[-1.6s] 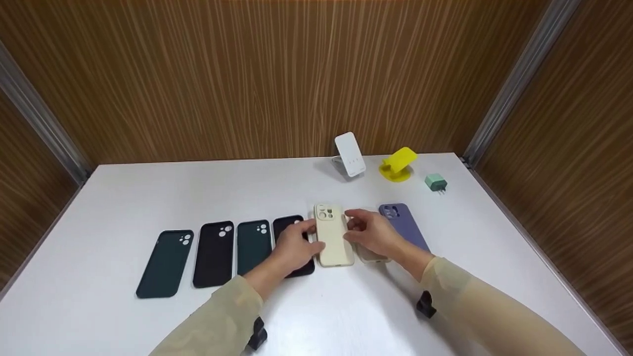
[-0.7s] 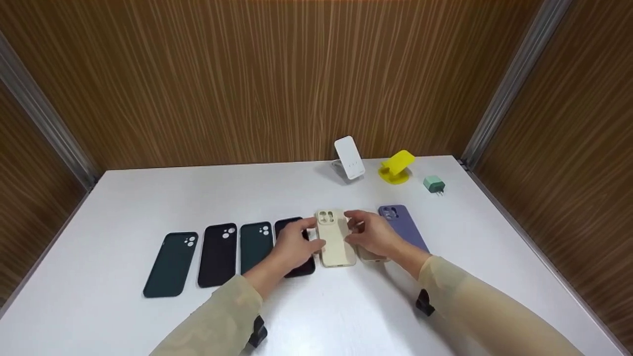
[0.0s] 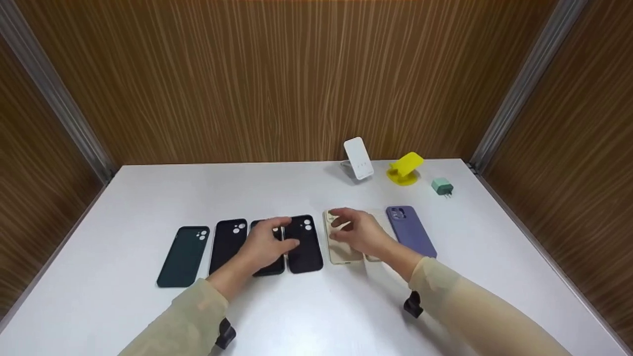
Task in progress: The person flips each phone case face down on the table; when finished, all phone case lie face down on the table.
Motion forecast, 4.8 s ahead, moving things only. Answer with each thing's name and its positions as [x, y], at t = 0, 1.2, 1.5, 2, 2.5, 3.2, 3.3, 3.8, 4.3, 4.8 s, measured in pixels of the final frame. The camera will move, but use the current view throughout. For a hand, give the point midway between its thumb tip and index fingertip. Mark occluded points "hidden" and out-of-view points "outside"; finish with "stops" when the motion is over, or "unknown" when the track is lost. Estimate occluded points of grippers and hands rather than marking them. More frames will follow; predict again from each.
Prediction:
left hand: [300, 227] [300, 246] [299, 246] [299, 246] [299, 246] [305, 246] [306, 245] [310, 243] [310, 239] [309, 235]
right hand: [336, 222] [321, 235] [321, 236] [321, 235] [321, 231] [324, 232] [324, 232] [323, 230] [317, 225] [310, 224]

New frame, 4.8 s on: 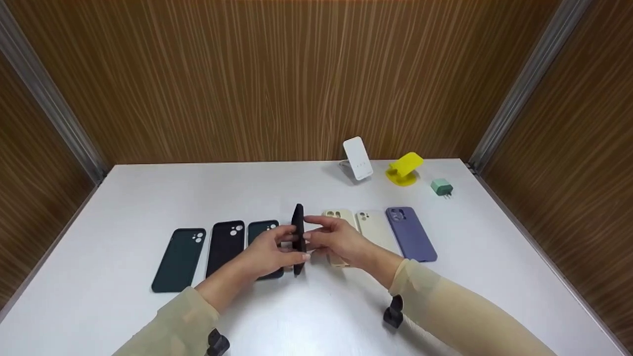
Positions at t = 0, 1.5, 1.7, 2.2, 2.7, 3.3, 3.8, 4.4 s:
black phone case with vertical camera holes: [299, 239] [303, 224] [302, 224] [304, 226] [305, 229] [305, 232] stops
left hand: [308, 238] [300, 215] [296, 216] [297, 219] [298, 223] [298, 226] [299, 229] [300, 232]
right hand: [310, 226] [319, 214] [320, 214] [322, 216] [324, 219] [324, 222] [324, 225] [324, 228]

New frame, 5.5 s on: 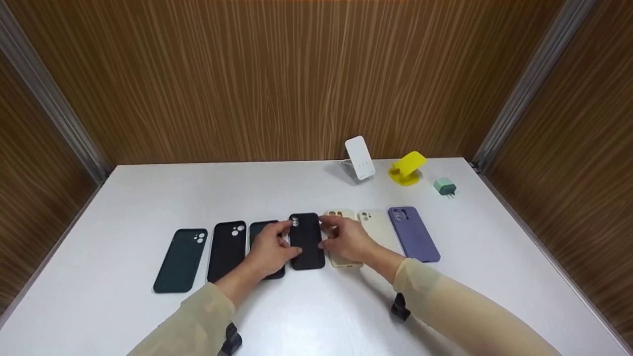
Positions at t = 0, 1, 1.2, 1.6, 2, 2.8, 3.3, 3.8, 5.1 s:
left hand: [301, 234] [266, 243] [267, 245] [266, 246] [264, 254] [265, 254] [265, 255] [265, 255] [277, 248]
right hand: [325, 230] [294, 232] [289, 237] [289, 240] [289, 242] [287, 240] [286, 239] [286, 237] [288, 234]

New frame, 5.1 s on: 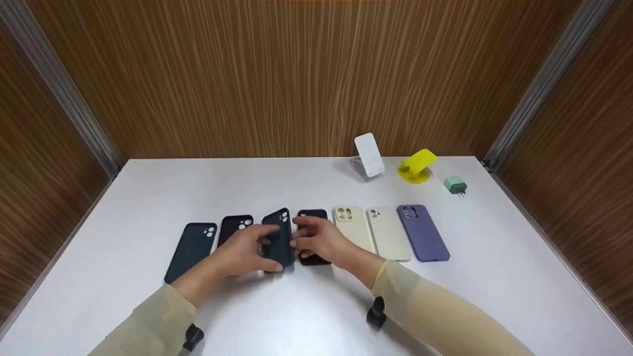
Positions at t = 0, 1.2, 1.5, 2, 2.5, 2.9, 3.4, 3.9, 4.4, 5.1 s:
left hand: [285, 243] [287, 228] [284, 229] [280, 223] [273, 220] [270, 221] [269, 225] [270, 229] stops

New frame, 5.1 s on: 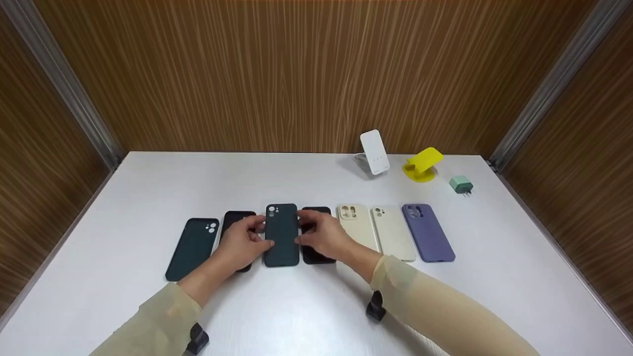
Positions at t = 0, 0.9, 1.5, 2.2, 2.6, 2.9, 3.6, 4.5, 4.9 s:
black phone case with diagonal camera holes: [236, 240] [236, 240] [236, 240] [235, 242] [235, 241] [237, 239] [234, 239] [248, 237] [252, 237]
left hand: [274, 227] [238, 220] [233, 229] [233, 230] [233, 228] [232, 226] [230, 223] [253, 225] [260, 228]
right hand: [301, 224] [283, 222] [256, 228] [257, 234] [257, 236] [258, 236] [253, 218] [258, 213] [260, 212]

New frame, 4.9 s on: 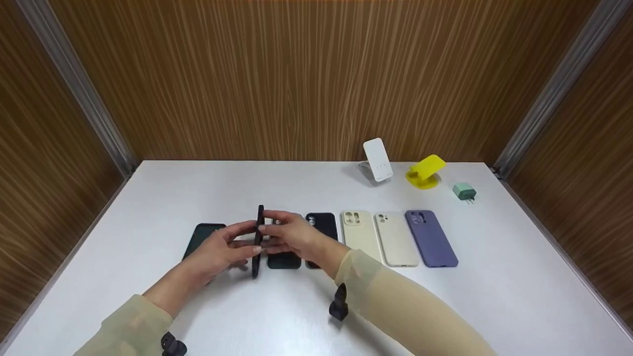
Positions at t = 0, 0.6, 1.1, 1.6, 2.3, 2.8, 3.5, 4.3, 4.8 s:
black phone case with diagonal camera holes: [258, 241] [264, 239] [262, 230] [250, 228] [244, 232] [245, 237] [247, 240] stops
left hand: [266, 233] [269, 233] [264, 224] [246, 217] [241, 221] [241, 225] [243, 227] [242, 228] [237, 221]

